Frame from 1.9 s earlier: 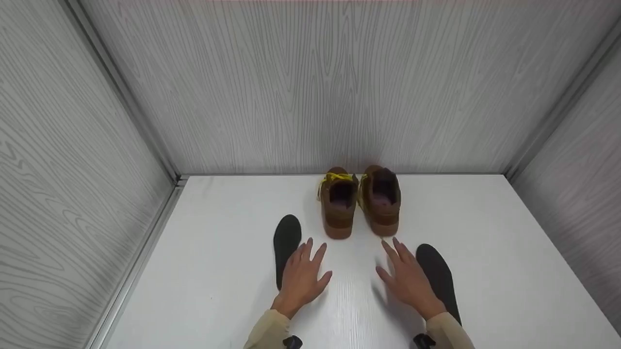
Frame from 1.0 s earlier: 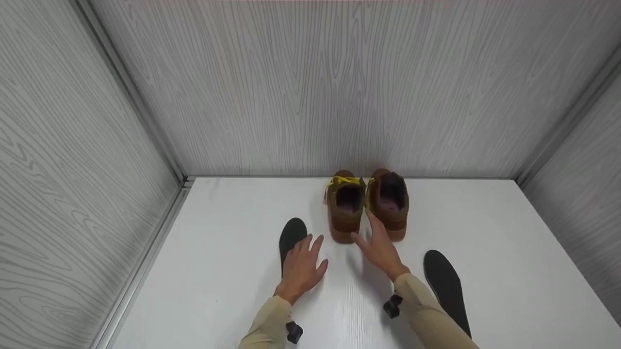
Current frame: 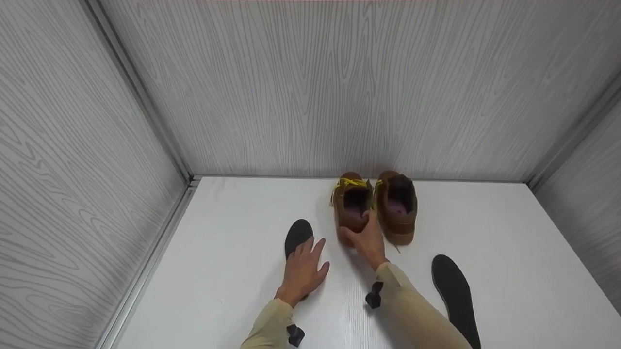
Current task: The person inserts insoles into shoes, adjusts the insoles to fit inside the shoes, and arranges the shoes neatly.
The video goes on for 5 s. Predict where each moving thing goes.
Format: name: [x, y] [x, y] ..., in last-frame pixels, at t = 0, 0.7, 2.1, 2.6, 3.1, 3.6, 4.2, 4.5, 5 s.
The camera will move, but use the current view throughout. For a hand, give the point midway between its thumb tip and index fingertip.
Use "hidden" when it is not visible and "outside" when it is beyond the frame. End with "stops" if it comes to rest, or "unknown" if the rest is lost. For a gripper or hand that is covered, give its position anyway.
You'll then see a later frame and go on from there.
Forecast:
brown shoe with yellow laces: [353, 208] [361, 243] [362, 268] stops
black insole: [296, 247] [296, 247] [300, 259] [302, 259] [301, 258] [309, 275] [339, 307] [354, 296] [368, 295]
left hand: [321, 246] [318, 255] [297, 247] [297, 246] [299, 246] [309, 257] [340, 288] [353, 275] [365, 262]
right hand: [349, 217] [360, 265] [386, 255] [385, 256] [382, 257] [382, 258] [386, 261] [387, 263] [391, 265]

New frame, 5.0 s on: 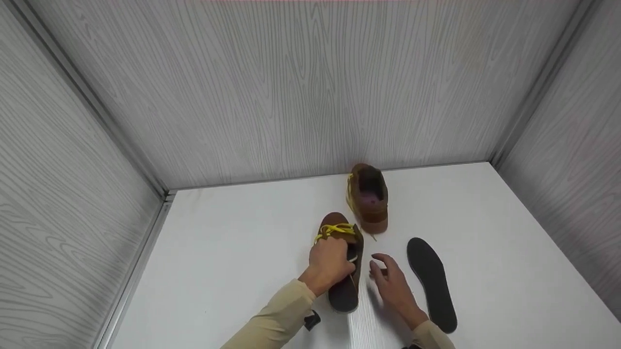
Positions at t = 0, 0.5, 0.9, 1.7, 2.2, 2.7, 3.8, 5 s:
black insole: [344, 285] [350, 287] [351, 281] [347, 277] [345, 274] hidden [341, 265] [341, 265]
left hand: [340, 253] [341, 245] [346, 245] [346, 251] [343, 268] [340, 271] [331, 236] [315, 258]
right hand: [367, 254] [367, 256] [365, 256] [367, 259] [370, 263] [372, 263] [344, 233] [353, 259]

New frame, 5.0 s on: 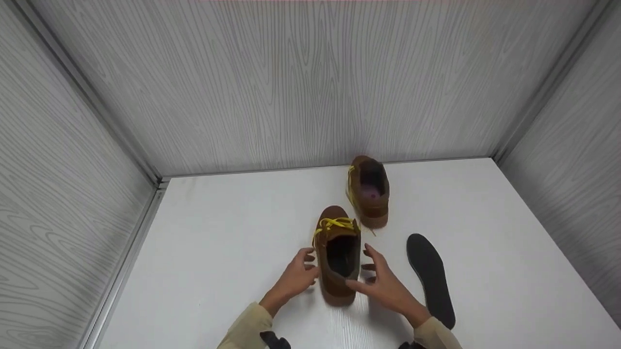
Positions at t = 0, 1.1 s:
brown shoe with yellow laces: [338, 256] [329, 217]
black insole: [341, 259] [331, 221]
left hand: [314, 252] [317, 232]
right hand: [352, 254] [331, 229]

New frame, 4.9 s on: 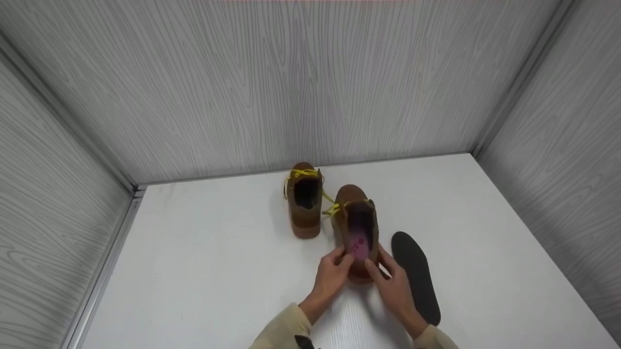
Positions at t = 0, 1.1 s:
brown shoe with yellow laces: [356, 233] [352, 259]
left hand: [349, 245] [330, 248]
right hand: [366, 245] [398, 257]

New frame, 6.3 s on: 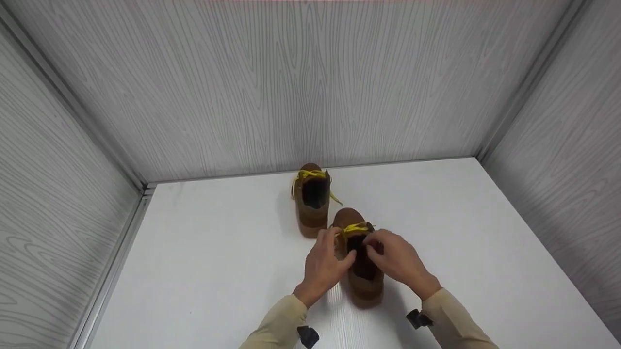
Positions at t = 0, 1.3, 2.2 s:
left hand: [344, 236] [350, 237] [356, 264]
right hand: [361, 244] [365, 239] [369, 265]

